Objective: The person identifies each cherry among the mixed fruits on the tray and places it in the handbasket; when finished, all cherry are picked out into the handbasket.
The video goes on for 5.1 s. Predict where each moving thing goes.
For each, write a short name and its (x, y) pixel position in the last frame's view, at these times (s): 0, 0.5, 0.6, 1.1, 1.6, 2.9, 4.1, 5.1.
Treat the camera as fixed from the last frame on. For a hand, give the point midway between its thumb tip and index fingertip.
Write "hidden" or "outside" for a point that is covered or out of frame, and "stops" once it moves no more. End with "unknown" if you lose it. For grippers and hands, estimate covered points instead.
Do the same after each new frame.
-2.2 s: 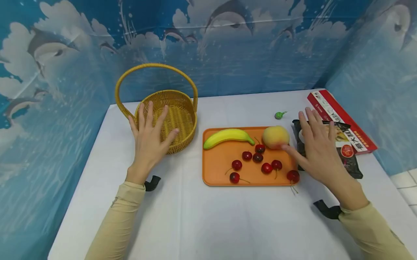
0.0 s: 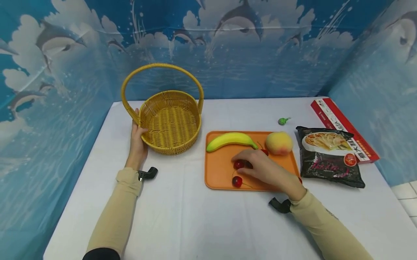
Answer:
red cherry: (238, 165) (236, 161) (234, 159) (215, 136) (193, 132) (199, 130) stops
red cherry: (237, 181) (237, 181) (237, 181) (237, 181) (237, 181) (237, 181) (236, 175) (209, 134)
right hand: (241, 167) (239, 164) (237, 161) (218, 139) (195, 132) (238, 160) (238, 177) (212, 135)

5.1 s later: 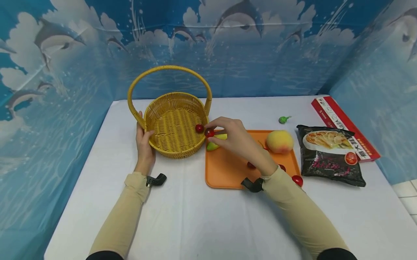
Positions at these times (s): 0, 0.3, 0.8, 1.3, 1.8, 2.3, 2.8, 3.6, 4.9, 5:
red cherry: (210, 133) (198, 131) (167, 137) stops
red cherry: (251, 165) (251, 165) (251, 165) (251, 165) (251, 165) (251, 165) (250, 166) (251, 161) (194, 136) (191, 136)
right hand: (213, 134) (201, 133) (209, 140) (235, 148) (252, 152) (260, 160) (256, 165) (256, 163) (198, 137) (195, 136)

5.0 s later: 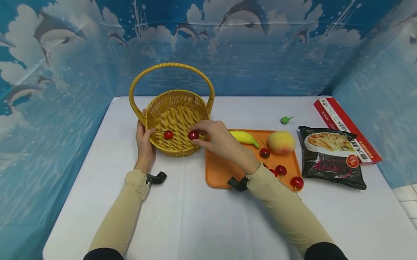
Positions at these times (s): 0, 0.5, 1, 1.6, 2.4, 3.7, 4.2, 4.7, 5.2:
red cherry: (193, 135) (175, 129) stops
dark red cherry: hidden hidden (261, 168) (261, 168) (255, 171) (222, 151) (200, 139) (174, 142) (174, 142)
right hand: (197, 136) (218, 142) (257, 152) (271, 168) (262, 172) (230, 153) (209, 140) (209, 139) (239, 150)

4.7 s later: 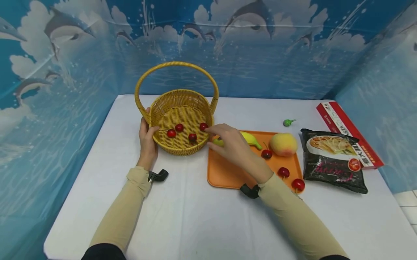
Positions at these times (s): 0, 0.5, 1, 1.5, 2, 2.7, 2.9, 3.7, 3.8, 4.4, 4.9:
red cherry: (298, 185) (298, 185) (298, 185) (297, 186) (297, 186) (296, 185) (293, 182) (256, 159) (250, 156) (221, 140) (203, 130)
right hand: (213, 139) (242, 150) (272, 161) (291, 170) (295, 181) (294, 181) (293, 178) (255, 159) (249, 156) (219, 139) (204, 129)

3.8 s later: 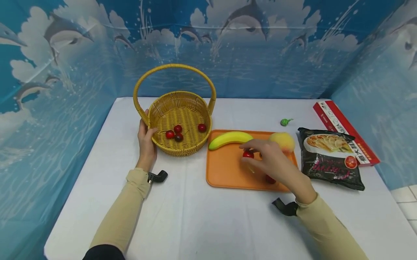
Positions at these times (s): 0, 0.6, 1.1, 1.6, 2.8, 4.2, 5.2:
red cherry: (248, 155) (219, 140) (202, 130) (188, 137) stops
red cherry: (279, 171) (279, 171) (279, 171) (279, 171) hidden (277, 172) (273, 163)
right hand: (247, 155) (217, 139) (201, 129) (205, 127) (262, 147) (284, 170) (278, 164)

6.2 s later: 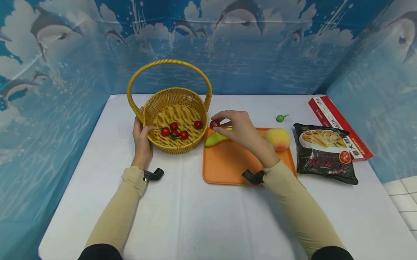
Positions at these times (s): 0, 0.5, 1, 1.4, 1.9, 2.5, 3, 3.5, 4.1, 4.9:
red cherry: (214, 125) (191, 118) (180, 112) (180, 117) stops
red cherry: (265, 174) (265, 174) (265, 174) (265, 174) (265, 174) (265, 174) (265, 174) (262, 174) (257, 169) (212, 133)
right hand: (219, 124) (195, 118) (186, 111) (193, 119) (228, 146) (255, 157) (264, 171) (265, 174) (259, 170) (216, 133)

